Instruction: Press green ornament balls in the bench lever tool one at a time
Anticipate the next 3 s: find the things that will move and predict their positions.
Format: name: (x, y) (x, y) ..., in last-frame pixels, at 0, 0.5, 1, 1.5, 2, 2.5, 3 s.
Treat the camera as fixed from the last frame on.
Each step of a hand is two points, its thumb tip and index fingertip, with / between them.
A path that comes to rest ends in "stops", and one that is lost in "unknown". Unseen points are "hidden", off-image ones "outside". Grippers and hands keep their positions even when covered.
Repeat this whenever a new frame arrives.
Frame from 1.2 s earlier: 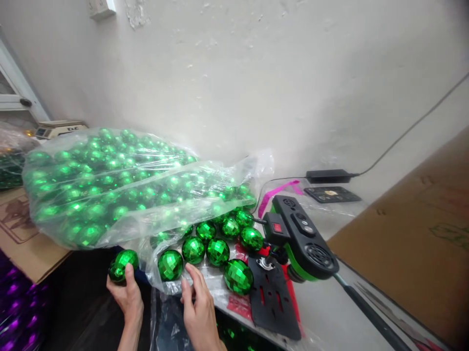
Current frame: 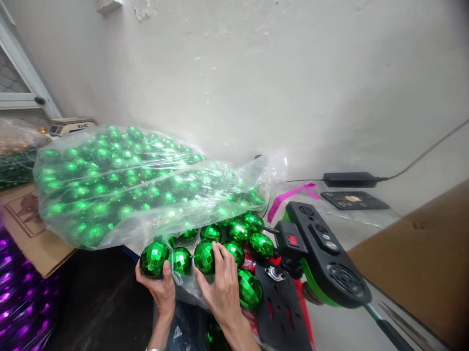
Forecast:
green faceted ornament ball: (154, 259) (165, 247) (164, 250) (159, 259) (156, 263) (156, 266) (155, 267)
green faceted ornament ball: (205, 257) (201, 272) (203, 271) (198, 281) (197, 284) (199, 279) (198, 279)
left hand: (164, 259)/(140, 261) (177, 246)/(151, 248) (173, 250)/(150, 253) (166, 262)/(145, 263) (166, 265)/(143, 267) (165, 268)/(142, 269) (163, 270)/(141, 271)
right hand: (200, 264)/(211, 242) (196, 278)/(207, 261) (198, 282)/(202, 271) (197, 297)/(207, 285) (197, 301)/(198, 295) (200, 295)/(193, 288) (198, 293)/(190, 285)

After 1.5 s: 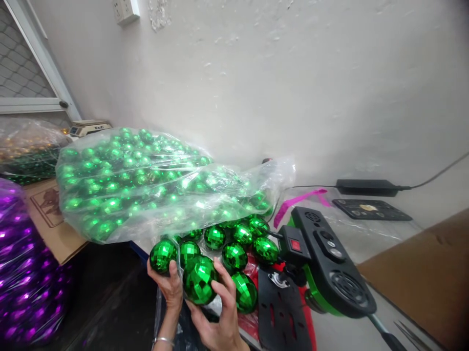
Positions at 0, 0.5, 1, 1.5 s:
right hand: (198, 295)/(208, 284) (198, 299)/(199, 292) (201, 293)/(194, 286) (199, 292)/(192, 283)

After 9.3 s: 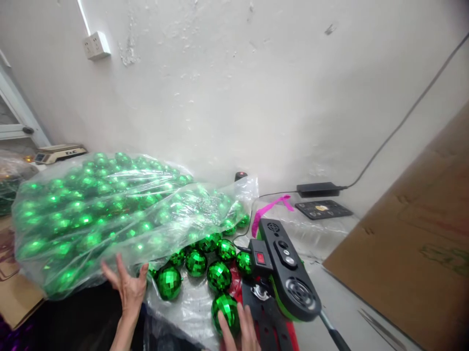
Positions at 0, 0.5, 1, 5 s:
left hand: (148, 262)/(117, 254) (157, 265)/(140, 250) (145, 292)/(130, 269) (272, 344)/(250, 298)

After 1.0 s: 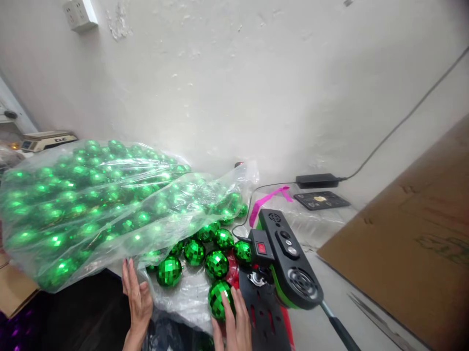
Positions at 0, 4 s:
left hand: (143, 281)/(127, 258) (266, 325)/(246, 284)

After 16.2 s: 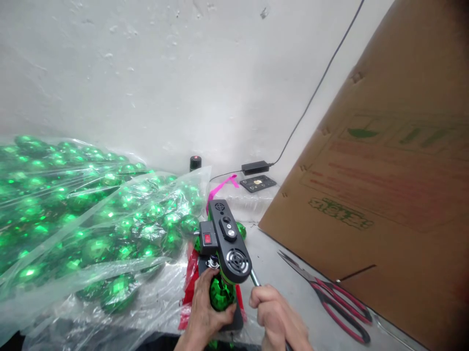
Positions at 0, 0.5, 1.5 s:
black-handled press lever: (274, 317) (274, 320) (273, 328)

